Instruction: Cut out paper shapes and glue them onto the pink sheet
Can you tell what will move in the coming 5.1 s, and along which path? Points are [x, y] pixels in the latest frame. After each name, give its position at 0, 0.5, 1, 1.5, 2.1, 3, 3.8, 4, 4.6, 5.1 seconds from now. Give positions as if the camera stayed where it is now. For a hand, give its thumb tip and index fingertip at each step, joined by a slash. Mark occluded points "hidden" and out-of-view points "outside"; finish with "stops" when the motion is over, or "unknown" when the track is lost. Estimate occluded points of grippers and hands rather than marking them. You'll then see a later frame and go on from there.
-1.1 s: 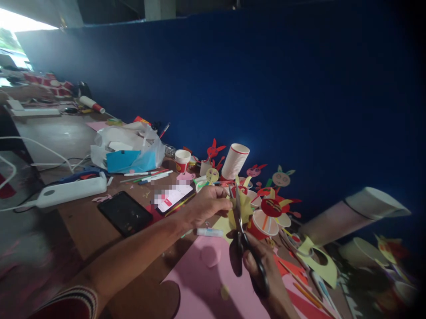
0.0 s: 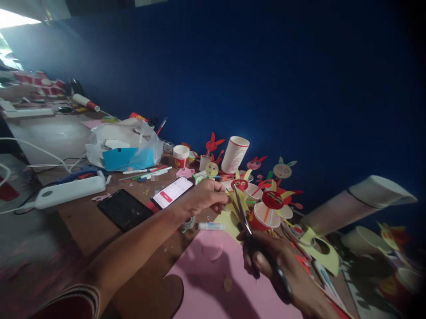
left hand: [229, 200]/[225, 202] [231, 196]/[226, 199] [234, 197]/[222, 199] [233, 201]/[225, 203] [233, 201]/[232, 204] [231, 199]/[229, 203] [230, 199]/[227, 202] [230, 199]/[227, 202] [231, 198]/[227, 201] [236, 193]/[226, 200]
right hand: [253, 253]/[248, 260] [256, 256]/[243, 247] [256, 254]/[241, 244] [252, 253]/[240, 243] [250, 252]/[240, 244] [248, 252]/[239, 242] [244, 253]/[242, 247] [243, 253]/[241, 243] [242, 253]/[242, 246] [238, 248]/[234, 234]

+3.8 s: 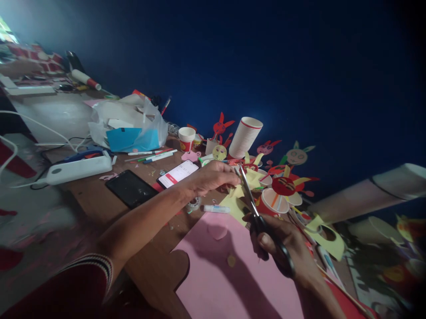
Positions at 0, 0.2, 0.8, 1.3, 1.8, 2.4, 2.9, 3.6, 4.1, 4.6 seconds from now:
yellow paper scrap with cut edges: [248, 182] [248, 182] [249, 181] [259, 176] [255, 179] [256, 181] [256, 185] [256, 186] [257, 186] [254, 190]
left hand: [240, 182]/[237, 185] [241, 182]/[236, 185] [241, 181]/[237, 184] [248, 176]/[236, 183] [243, 180]/[237, 183] [246, 184]/[239, 186] [246, 186]/[239, 190] stops
right hand: [254, 236]/[250, 230] [253, 236]/[249, 226] [251, 236]/[250, 229] [247, 231]/[242, 217] [250, 231]/[239, 215] [257, 230]/[240, 217] [258, 228]/[241, 216] [256, 227]/[240, 219] [254, 228]/[241, 219] [255, 233]/[246, 221]

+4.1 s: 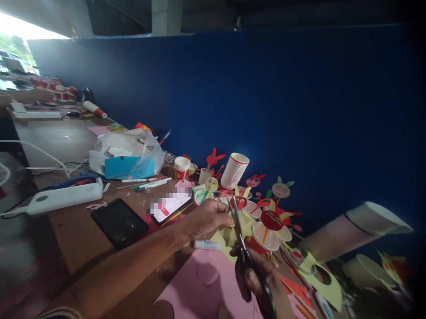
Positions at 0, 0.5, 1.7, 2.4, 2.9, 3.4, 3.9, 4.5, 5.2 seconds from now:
black-handled scissors: [243, 246] [246, 250] [273, 240] [267, 243] [243, 243] stops
yellow paper scrap with cut edges: [244, 223] [238, 226] outside stops
small round yellow paper cutout: hidden hidden [251, 254] [242, 226] [234, 214] [237, 218] stops
left hand: [235, 223]/[229, 226] [235, 224]/[230, 227] [255, 258]/[244, 265] [247, 229]/[240, 232] [236, 216]/[232, 218] [238, 220]/[234, 223] stops
right hand: [244, 269]/[232, 259] [245, 274]/[237, 261] [255, 259]/[262, 243] [256, 247]/[253, 237] [243, 266]/[231, 250] [241, 266]/[234, 251] [242, 265]/[233, 249] [240, 266]/[235, 254] [239, 266]/[234, 253]

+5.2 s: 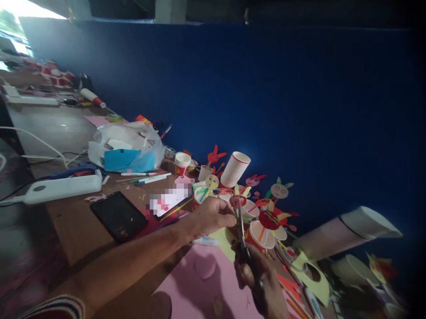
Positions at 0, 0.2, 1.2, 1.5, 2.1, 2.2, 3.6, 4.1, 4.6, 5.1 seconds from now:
black-handled scissors: [242, 240] [243, 242] [243, 241] [244, 244] [246, 247] [246, 247] [248, 248] [247, 248] [245, 245] [251, 249]
right hand: [238, 264]/[232, 250] [239, 264]/[233, 251] [239, 261]/[233, 251] [238, 266]/[234, 254] [238, 269]/[234, 252] [238, 268]/[234, 255] [246, 270]/[240, 259] [241, 278]/[236, 259] [240, 272]/[235, 259] [252, 275]/[247, 267]

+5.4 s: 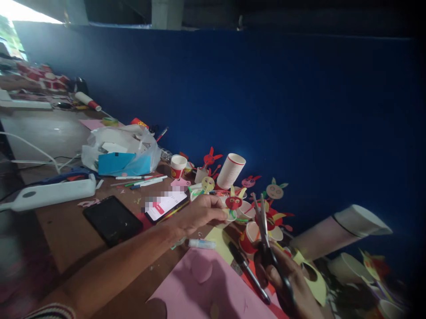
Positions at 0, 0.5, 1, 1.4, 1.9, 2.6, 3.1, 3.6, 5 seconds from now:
black-handled scissors: [266, 245] [275, 236] [262, 239] [240, 236] [236, 241] [235, 241] [235, 240] [236, 241] [246, 238]
small round yellow paper cutout: [227, 214] [226, 204] [229, 210] [229, 209] [232, 216] [232, 219] [232, 221] [232, 222] [224, 210]
left hand: [231, 218]/[225, 218] [227, 203]/[227, 211] [232, 213]/[229, 214] [233, 213]/[226, 215] [232, 219]/[230, 219] [232, 223]/[229, 223] [233, 223]/[231, 224] [233, 225]/[231, 224] [230, 211]/[222, 208]
right hand: [262, 266]/[254, 251] [269, 246]/[265, 233] [255, 248]/[249, 236] [238, 257]/[229, 240] [234, 262]/[227, 242] [230, 261]/[226, 242] [231, 258]/[227, 241] [229, 254]/[228, 243] [242, 251]/[234, 241]

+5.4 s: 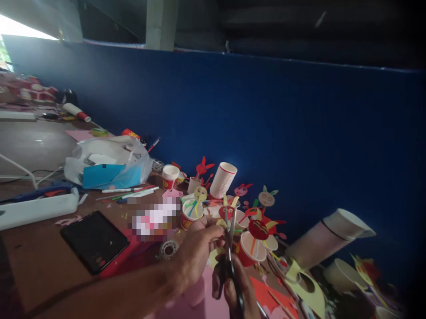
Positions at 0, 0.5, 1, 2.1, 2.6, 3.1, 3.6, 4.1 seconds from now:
black-handled scissors: [230, 257] [231, 256] [229, 255] [230, 257] [236, 255] [259, 243] [255, 242] [262, 242]
small round yellow paper cutout: [222, 225] [225, 231] [225, 230] [225, 232] [223, 229] [217, 214] [218, 220] [237, 251]
left hand: [224, 231]/[221, 229] [223, 236]/[221, 232] [225, 236]/[223, 234] [225, 235]/[222, 233] [226, 231]/[221, 230] [219, 216]/[215, 217] [221, 223]/[218, 222] [239, 253]/[239, 253]
right hand: [227, 277]/[219, 262] [227, 278]/[222, 261] [225, 277]/[222, 260] [224, 276]/[222, 260] [233, 269]/[228, 260] [253, 255]/[249, 241] [249, 255]/[245, 241] [247, 255]/[252, 240]

